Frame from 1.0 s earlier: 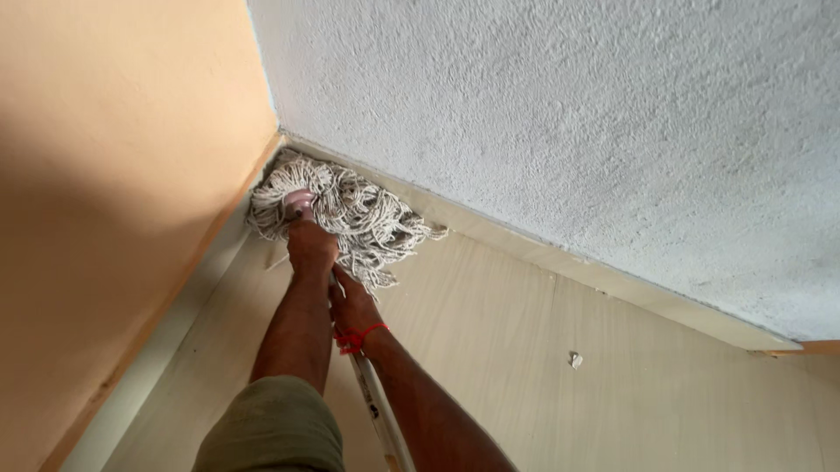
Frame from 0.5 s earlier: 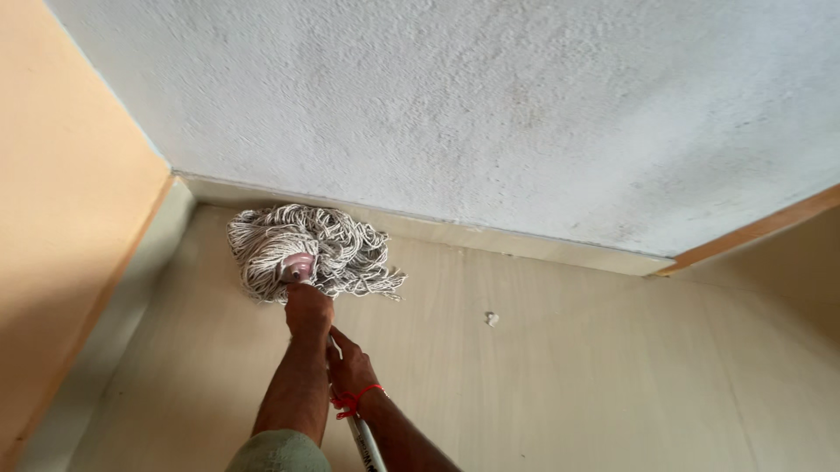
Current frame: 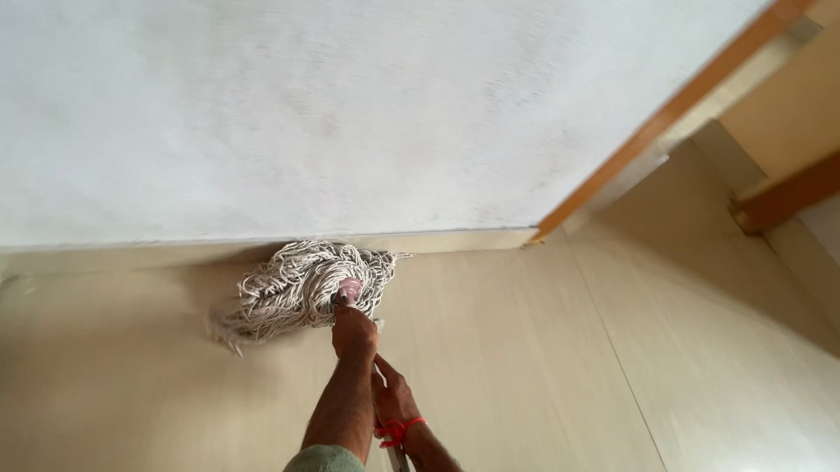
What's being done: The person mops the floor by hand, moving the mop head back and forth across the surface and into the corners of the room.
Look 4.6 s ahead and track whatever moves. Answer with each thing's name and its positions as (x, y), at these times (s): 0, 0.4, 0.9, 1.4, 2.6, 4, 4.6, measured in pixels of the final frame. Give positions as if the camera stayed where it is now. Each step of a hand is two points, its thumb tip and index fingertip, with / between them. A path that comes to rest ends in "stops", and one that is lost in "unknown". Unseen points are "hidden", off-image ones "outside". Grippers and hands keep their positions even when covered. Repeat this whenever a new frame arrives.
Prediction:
white string mop with metal handle: (335, 291) (387, 284) (452, 287) (413, 253) (91, 289) (189, 303) (207, 275)
left hand: (366, 318)/(340, 301) (415, 310)/(390, 291) (474, 317)/(454, 283) (424, 281)/(405, 279) (132, 308)/(97, 300) (237, 327)/(209, 337) (250, 310)/(233, 320)
right hand: (375, 368)/(373, 351) (426, 362)/(423, 345) (482, 363)/(481, 346) (434, 330)/(434, 306) (163, 366)/(162, 342) (242, 384)/(241, 365) (246, 340)/(245, 326)

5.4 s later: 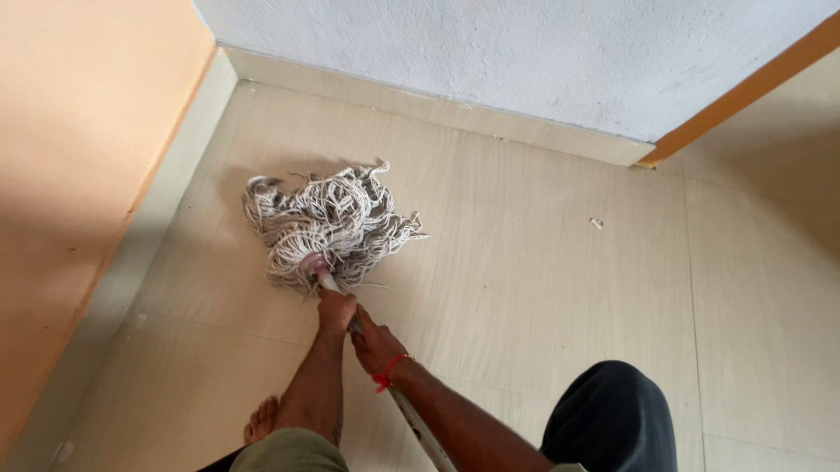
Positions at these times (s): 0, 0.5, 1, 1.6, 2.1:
white string mop with metal handle: (322, 252) (315, 263) (198, 324) (277, 270) (244, 270)
left hand: (351, 296)/(325, 296) (344, 310)/(322, 311) (231, 367)/(209, 378) (328, 314)/(303, 309) (284, 314)/(259, 321)
right hand: (354, 334)/(355, 304) (349, 352)/(346, 331) (235, 422)/(231, 394) (317, 373)/(316, 344) (294, 347)/(293, 334)

